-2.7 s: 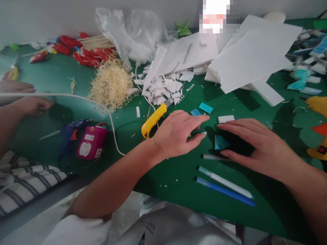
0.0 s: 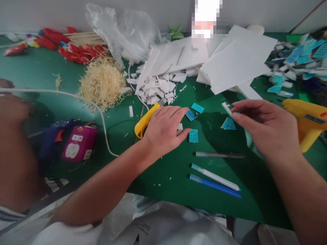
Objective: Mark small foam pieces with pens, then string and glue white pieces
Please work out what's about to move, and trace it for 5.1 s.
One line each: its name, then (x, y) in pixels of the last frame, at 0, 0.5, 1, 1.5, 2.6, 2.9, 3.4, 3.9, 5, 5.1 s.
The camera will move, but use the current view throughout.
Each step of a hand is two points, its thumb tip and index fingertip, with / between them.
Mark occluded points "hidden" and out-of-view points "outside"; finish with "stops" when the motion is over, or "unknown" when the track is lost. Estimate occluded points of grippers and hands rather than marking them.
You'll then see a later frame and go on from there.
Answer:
small white foam rectangle with a notched end: (227, 109) (204, 122) (206, 125) (211, 124) (210, 118) (211, 122) (206, 127) stops
wide foam piece with a dotted teal face: (194, 136) (194, 136) (193, 136) (197, 134) (192, 130) (189, 127) stops
small teal and white foam rectangle: (198, 108) (198, 108) (198, 108) (198, 108) (198, 108) (198, 108) (198, 108) (197, 111) (201, 133) (201, 132)
left hand: (188, 127)/(187, 111) (192, 136)/(190, 114) (191, 139)/(199, 122) (194, 134)/(199, 120) (192, 135)/(195, 118) (189, 131)/(192, 115) (187, 132)/(192, 116) stops
right hand: (229, 111)/(230, 108) (218, 122)/(214, 119) (209, 130)/(199, 117) (216, 123)/(205, 119) (218, 121)/(211, 107) (212, 127)/(204, 115) (219, 129)/(208, 113) (199, 112)/(185, 105) (203, 139)/(197, 122) (203, 136)/(195, 123)

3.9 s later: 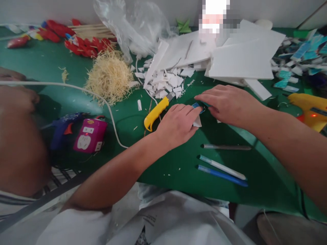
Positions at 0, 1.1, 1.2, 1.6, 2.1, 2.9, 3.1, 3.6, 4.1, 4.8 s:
small teal and white foam rectangle: (205, 104) (211, 125) (211, 123) (207, 119) stops
small blue and white foam rectangle: (197, 106) (197, 106) (197, 106) (197, 106) (204, 102) (227, 106) (228, 111) (233, 110) (237, 108) (235, 111)
right hand: (208, 105)/(194, 99) (212, 131)/(207, 114) (213, 128)/(205, 115) (208, 117)/(201, 101) (205, 106)/(196, 93) (228, 109)/(218, 97) (228, 114)/(220, 105) (228, 113)/(223, 106) (239, 110)/(237, 103) (242, 114)/(225, 105)

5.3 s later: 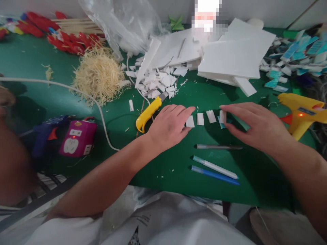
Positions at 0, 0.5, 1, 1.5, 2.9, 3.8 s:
teal and white foam triangle: (222, 124) (222, 124) (236, 118) (233, 103) (239, 112) (239, 114)
right hand: (228, 121)/(220, 109) (231, 118)/(222, 106) (235, 122)/(229, 109) (237, 107)/(227, 101) (235, 115)/(230, 107) (239, 118)/(233, 109)

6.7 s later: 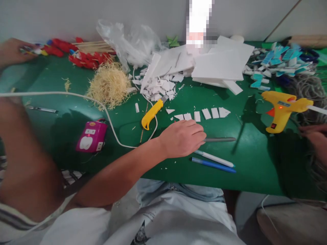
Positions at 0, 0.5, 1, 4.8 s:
left hand: (203, 141)/(200, 138) (204, 140)/(200, 138) (222, 154)/(223, 150) (179, 145)/(179, 148)

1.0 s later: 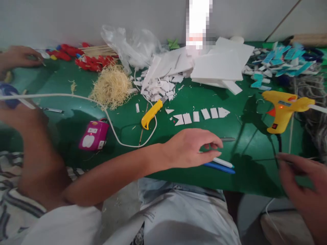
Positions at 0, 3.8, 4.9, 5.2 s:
thin grey string: hidden (183, 136) (190, 121) (182, 113)
left hand: (218, 152)/(220, 149) (176, 143)/(176, 147) (193, 121)/(192, 120) (180, 112)/(185, 112)

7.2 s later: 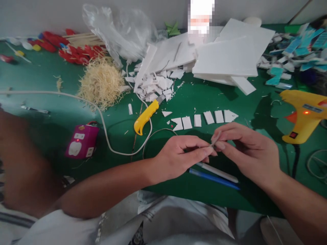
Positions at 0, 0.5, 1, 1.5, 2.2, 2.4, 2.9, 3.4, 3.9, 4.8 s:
thin grey string: (163, 129) (160, 130) (157, 131) (158, 131) (196, 129) (194, 123) (183, 118) (180, 119) (177, 150) (179, 132)
left hand: (212, 151)/(214, 158) (211, 164)/(206, 162) (205, 165)/(200, 162) (200, 150)/(200, 150) (191, 130)/(198, 128) (183, 124)/(191, 124) (173, 116)/(181, 118) (171, 119)/(179, 121) (189, 129)/(206, 115) (172, 127)/(181, 129)
right hand: (215, 141)/(218, 147) (239, 112)/(245, 116) (176, 83)/(170, 72) (196, 128)/(194, 126) (233, 117)/(240, 120) (235, 112)/(238, 115) (231, 115)/(232, 118) (234, 112)/(236, 117) (229, 138)/(222, 112) (224, 135)/(221, 136)

